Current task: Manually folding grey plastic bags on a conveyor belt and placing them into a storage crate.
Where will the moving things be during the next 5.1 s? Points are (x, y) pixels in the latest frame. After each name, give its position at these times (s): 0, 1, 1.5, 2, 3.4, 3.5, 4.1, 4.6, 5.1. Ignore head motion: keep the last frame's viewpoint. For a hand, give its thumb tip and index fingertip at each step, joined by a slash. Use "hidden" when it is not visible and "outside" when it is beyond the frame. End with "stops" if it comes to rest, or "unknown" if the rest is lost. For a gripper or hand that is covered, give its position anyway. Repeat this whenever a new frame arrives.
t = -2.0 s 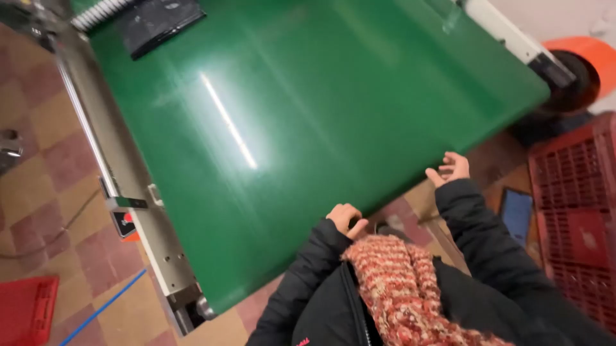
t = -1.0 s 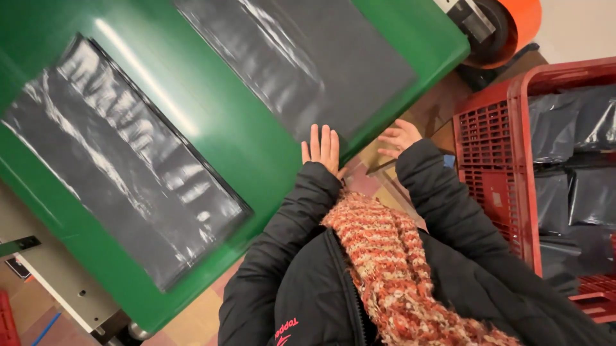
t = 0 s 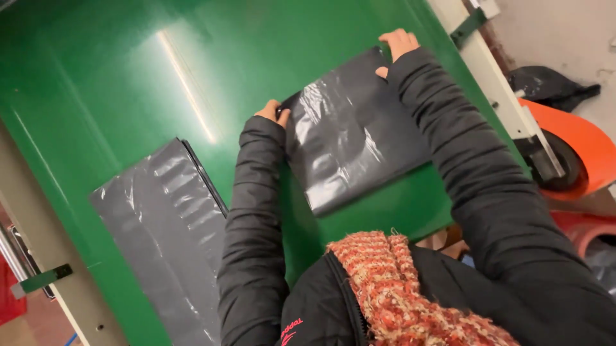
grey plastic bag: (354, 133) (352, 159) (363, 162) (369, 150) (365, 161) stops
grey plastic bag: (168, 240) (168, 240) (168, 240) (168, 240) (196, 299) (198, 294) (186, 198) (176, 202) (182, 234)
left hand: (287, 107)/(277, 103) (269, 152)/(314, 142) (331, 216)/(326, 195) (347, 154)/(348, 167) (241, 343)/(210, 322) (229, 335)/(214, 313) (146, 224)/(140, 223) (168, 212)/(163, 197) (139, 232)/(152, 217)
right hand: (377, 71)/(381, 40) (372, 123)/(373, 115) (387, 169)/(382, 163) (387, 169)/(379, 155) (273, 304)/(259, 302) (272, 298)/(259, 298) (195, 150)/(194, 131) (190, 156)/(184, 139) (222, 243)/(215, 240)

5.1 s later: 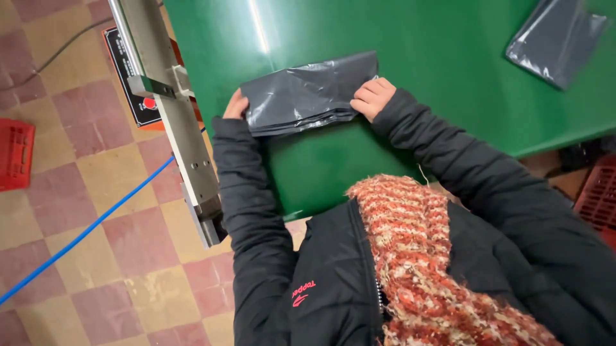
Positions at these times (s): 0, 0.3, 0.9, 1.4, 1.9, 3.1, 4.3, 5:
grey plastic bag: (308, 94) (314, 96) (353, 104) (457, 88) (551, 38) outside hidden hidden
left hand: (242, 91)/(251, 84) (285, 139)/(282, 123) (324, 101)/(316, 103) (424, 91)/(417, 84) (515, 30)/(498, 27) (542, 45)/(552, 22) (431, 110)/(427, 89) (464, 103)/(480, 74)
right hand: (361, 108)/(355, 102) (345, 118)/(335, 103) (369, 119)/(361, 115) (456, 101)/(480, 83) (568, 41)/(599, 26) outside (501, 96)/(520, 80) (521, 88)/(524, 79)

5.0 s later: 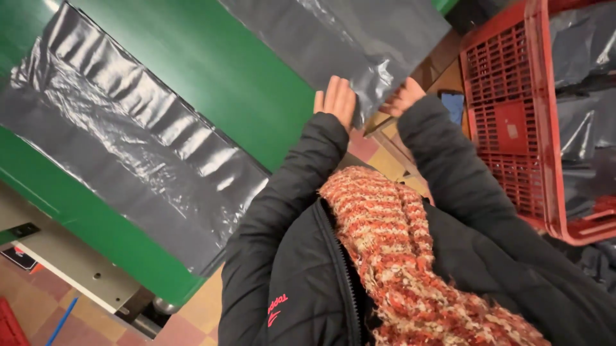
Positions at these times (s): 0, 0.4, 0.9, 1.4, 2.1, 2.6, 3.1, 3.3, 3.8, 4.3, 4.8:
grey plastic bag: (346, 43) (340, 69) (324, 45) (331, 35) (355, 49) (381, 57) (395, 49) stops
grey plastic bag: (130, 139) (130, 139) (130, 139) (130, 139) (130, 139) (130, 139) (130, 139) (134, 300) outside (62, 204) (71, 138)
left hand: (349, 121)/(350, 91) (347, 138)/(346, 128) (232, 18)/(217, 12) (285, 31)/(306, 32) (314, 126)/(310, 124) (345, 56)/(334, 68) (305, 171)/(276, 148) (268, 269)/(229, 244) (213, 292)/(207, 278) (70, 164)/(55, 162) (78, 116)/(54, 108)
right hand: (407, 82)/(409, 69) (465, 95)/(463, 79) outside outside (370, 85)/(366, 72) (405, 78)/(390, 68) (381, 117)/(384, 88) (302, 225)/(279, 207) (281, 232)/(266, 235) (172, 92)/(164, 77) (156, 54)/(146, 37)

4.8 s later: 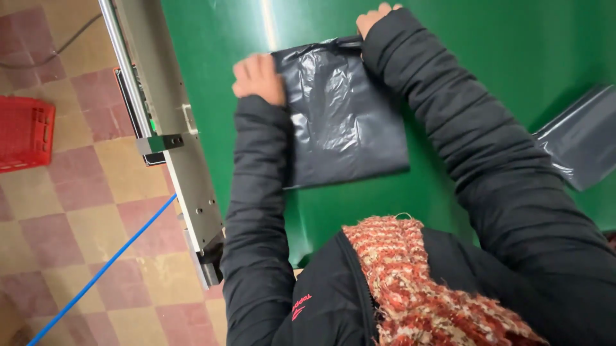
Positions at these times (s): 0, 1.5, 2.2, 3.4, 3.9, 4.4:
grey plastic bag: (339, 113) (352, 146) (514, 165) outside hidden hidden
left hand: (280, 74)/(272, 60) (322, 155)/(319, 147) (486, 163)/(470, 150) outside (539, 198)/(555, 195) (456, 204)/(456, 198)
right hand: (366, 49)/(367, 32) (368, 173)/(364, 158) (530, 184)/(560, 167) outside unknown

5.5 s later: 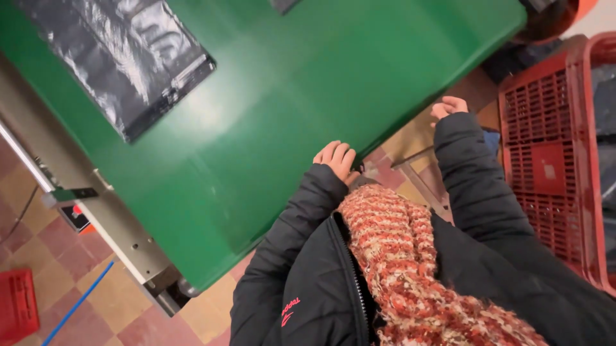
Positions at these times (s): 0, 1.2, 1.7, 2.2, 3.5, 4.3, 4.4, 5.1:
grey plastic bag: (285, 5) (355, 87) (339, 86) (332, 83) (364, 80) (375, 84) stops
grey plastic bag: (120, 58) (120, 58) (120, 58) (120, 58) (120, 58) (208, 187) (210, 187) (221, 149)
left hand: (352, 169)/(348, 147) (324, 105)/(320, 99) (269, 52)/(259, 52) (287, 68)/(305, 67) (340, 75)/(330, 79) (248, 231)/(226, 208) (246, 226)/(230, 207) (162, 182)/(154, 179)
right hand: (432, 101)/(442, 94) (440, 87)/(442, 74) unknown

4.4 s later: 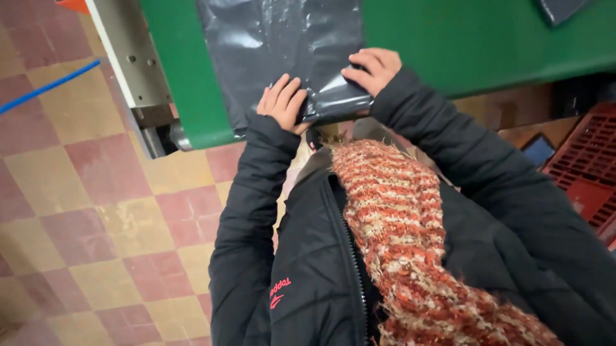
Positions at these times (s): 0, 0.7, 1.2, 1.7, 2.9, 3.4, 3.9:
grey plastic bag: (287, 58) (314, 6) outside outside (336, 26) (354, 16) outside
left hand: (309, 123)/(302, 91) (246, 19)/(236, 11) outside outside (311, 51)/(316, 57) outside outside
right hand: (355, 105)/(347, 71) (394, 5)/outside outside outside (323, 89)/(306, 73) (372, 35)/(370, 34) outside

